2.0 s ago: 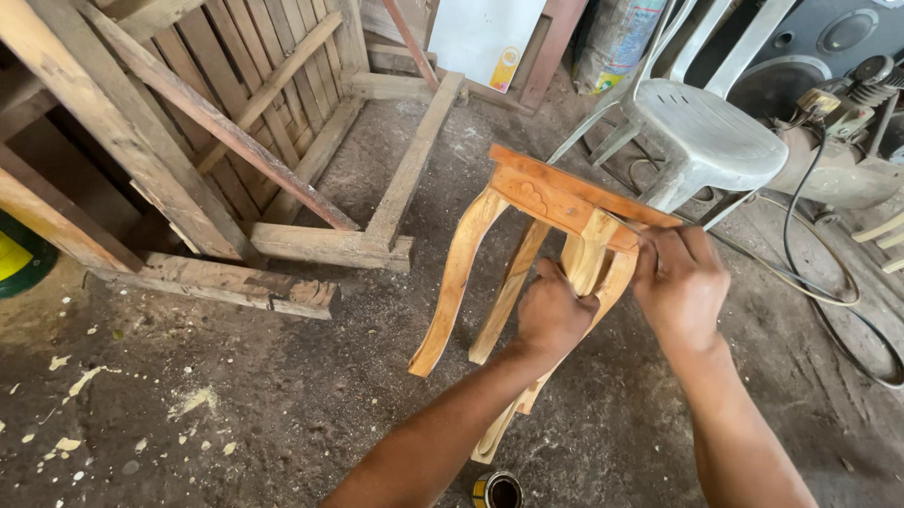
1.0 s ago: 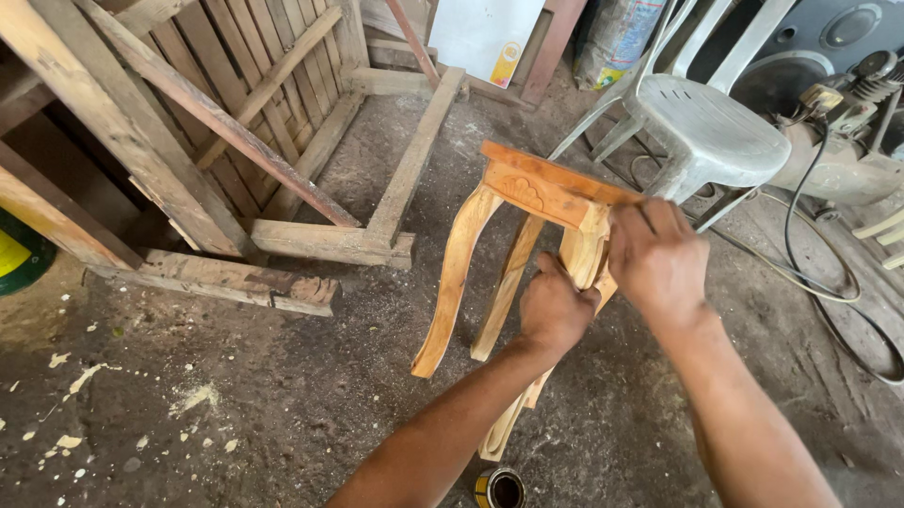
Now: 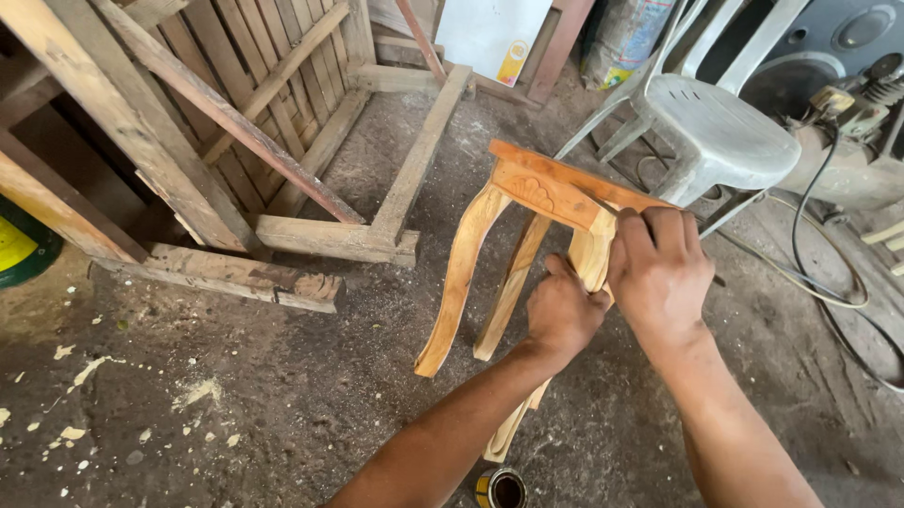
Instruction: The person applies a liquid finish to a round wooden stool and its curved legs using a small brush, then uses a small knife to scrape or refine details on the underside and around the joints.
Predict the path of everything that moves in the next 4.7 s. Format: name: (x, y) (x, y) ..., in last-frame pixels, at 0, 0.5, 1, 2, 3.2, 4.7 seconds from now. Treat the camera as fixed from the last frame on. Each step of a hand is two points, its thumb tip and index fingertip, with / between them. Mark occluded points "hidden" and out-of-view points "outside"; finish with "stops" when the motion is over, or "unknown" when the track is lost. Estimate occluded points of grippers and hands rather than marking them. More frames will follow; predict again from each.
round wooden stool: (554, 212) (579, 220) (583, 225) (552, 249) (572, 240) (562, 254)
small knife with black handle: (653, 237) (709, 292) (620, 315) (564, 373) hidden (600, 355)
left hand: (601, 293)/(566, 269) (583, 291)/(553, 268) (545, 300)/(536, 277) (455, 286)/(459, 251) (508, 312)/(517, 291) (467, 222)/(492, 230)
right hand: (629, 223)/(630, 217) (712, 291)/(708, 290) (634, 313)/(625, 306) (590, 338)/(577, 345) outside/(513, 494) (601, 359)/(589, 347)

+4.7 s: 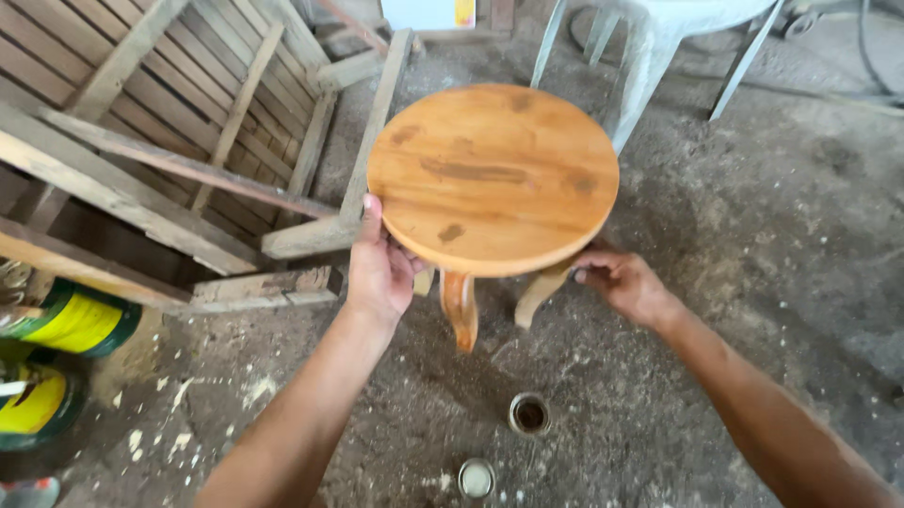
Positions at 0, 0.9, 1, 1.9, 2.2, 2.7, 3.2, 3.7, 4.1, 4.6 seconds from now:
round wooden stool: (493, 190) (466, 146) (465, 144) (415, 154) stops
small knife with black handle: (579, 274) (533, 203) (530, 205) (457, 191) (465, 180) (453, 197) (458, 191) (484, 174) (470, 175) (459, 164)
left hand: (369, 201)/(412, 194) (408, 168)/(409, 142) (433, 180)/(441, 153) (362, 130)/(393, 81) (368, 136)/(394, 85) (376, 133)/(395, 89) (374, 133)/(400, 95) (375, 133)/(402, 97) (382, 136)/(401, 99) (381, 136)/(393, 97)
right hand: (580, 277)/(566, 269) (538, 206)/(535, 196) (536, 206)/(531, 196) (477, 214)/(445, 190) (474, 194)/(453, 174) (460, 206)/(432, 187) (477, 207)/(450, 192) (508, 183)/(479, 180) (494, 187)/(460, 182) (488, 177)/(454, 170)

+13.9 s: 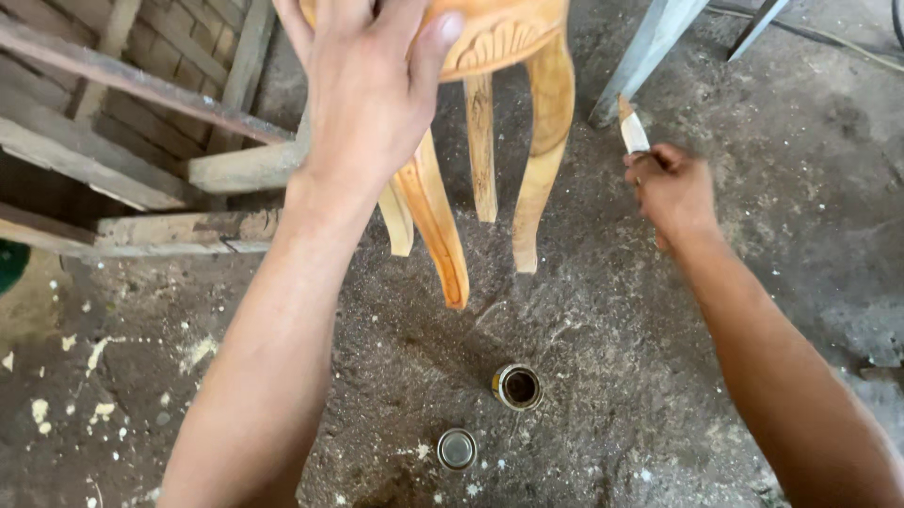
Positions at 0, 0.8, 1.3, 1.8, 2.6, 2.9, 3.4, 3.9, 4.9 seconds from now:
round wooden stool: (473, 49) (544, 124) (573, 102) (573, 102) (573, 102) (573, 102) (573, 102) (573, 102) (552, 149)
small knife with black handle: (640, 148) (670, 71) (727, 177) outside outside outside outside (566, 347) (581, 302)
left hand: (448, 30)/outside (484, 278)/(500, 253) (314, 158)/(329, 117) (380, 317)/(367, 323) (376, 323)/(361, 329) (378, 329)/(365, 334) (379, 334)/(367, 339) (415, 304)/(397, 305) (464, 197)/(459, 166)
right hand: (638, 160)/(631, 171) (629, 76)/(630, 97) (692, 162)/(674, 180) outside outside outside outside (555, 360)/(567, 362) (525, 422)/(528, 412)

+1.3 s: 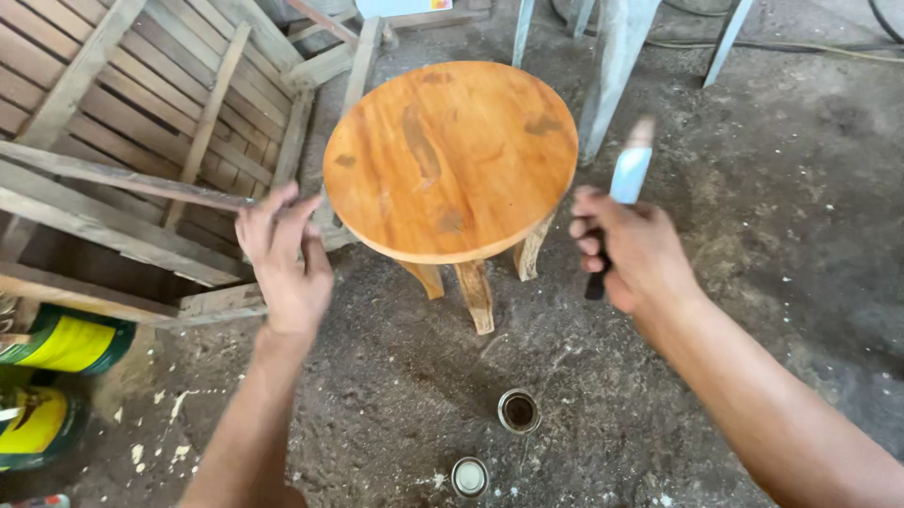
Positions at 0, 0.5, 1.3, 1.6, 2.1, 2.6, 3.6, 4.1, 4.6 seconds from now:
round wooden stool: (452, 172) (452, 172) (452, 172) (452, 172) (452, 172) (452, 172) (438, 216) (417, 154) (383, 144)
small knife with black handle: (617, 205) outside outside outside outside (548, 368) (545, 325) (543, 301) (509, 195)
left hand: (312, 244)/(315, 216) (403, 364)/(393, 371) (400, 370)/(389, 376) (402, 374)/(393, 381) (404, 380)/(395, 386) (403, 344)/(393, 346) (411, 255)/(396, 235) (386, 176)/(369, 155) (367, 164)/(345, 144)
right hand: (586, 198)/(579, 214) (303, 506)/outside outside outside outside (540, 381)/(553, 382) (541, 449)/(544, 439) (565, 310)/(546, 298) (526, 203)/(514, 185)

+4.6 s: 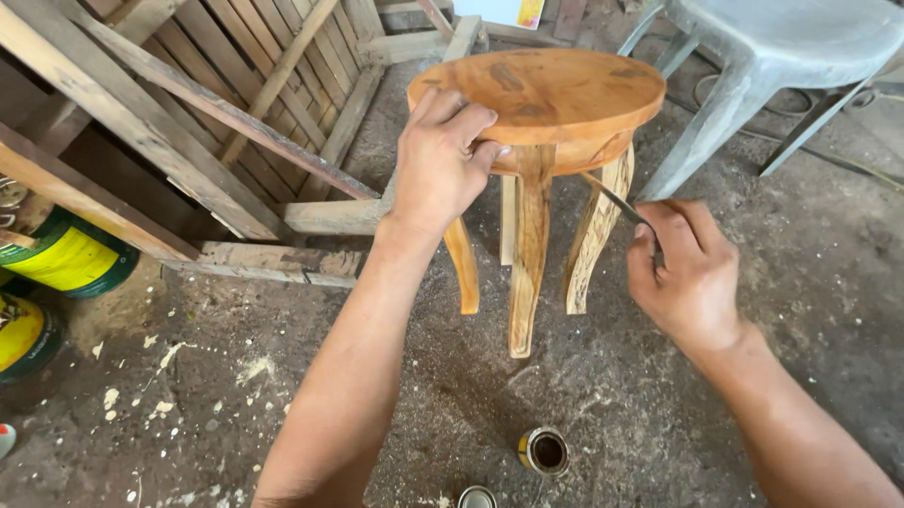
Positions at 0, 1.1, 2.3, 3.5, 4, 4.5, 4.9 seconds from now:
round wooden stool: (537, 134) (528, 117) (526, 116) (527, 128) (528, 134) (521, 135) (514, 135)
small knife with black handle: (633, 216) (567, 225) (542, 235) (629, 156) (603, 165) (596, 154) (599, 146)
left hand: (497, 149)/(488, 124) (506, 149)/(491, 125) (513, 154)/(495, 132) (502, 135)/(495, 123) (510, 136)/(498, 126) (504, 125)/(493, 125) (500, 116)/(495, 119)
right hand: (646, 229)/(643, 208) (569, 249)/(571, 212) (533, 228)/(550, 199) (646, 175)/(621, 153) (623, 181)/(597, 162) (608, 167)/(588, 158) (615, 152)/(592, 149)

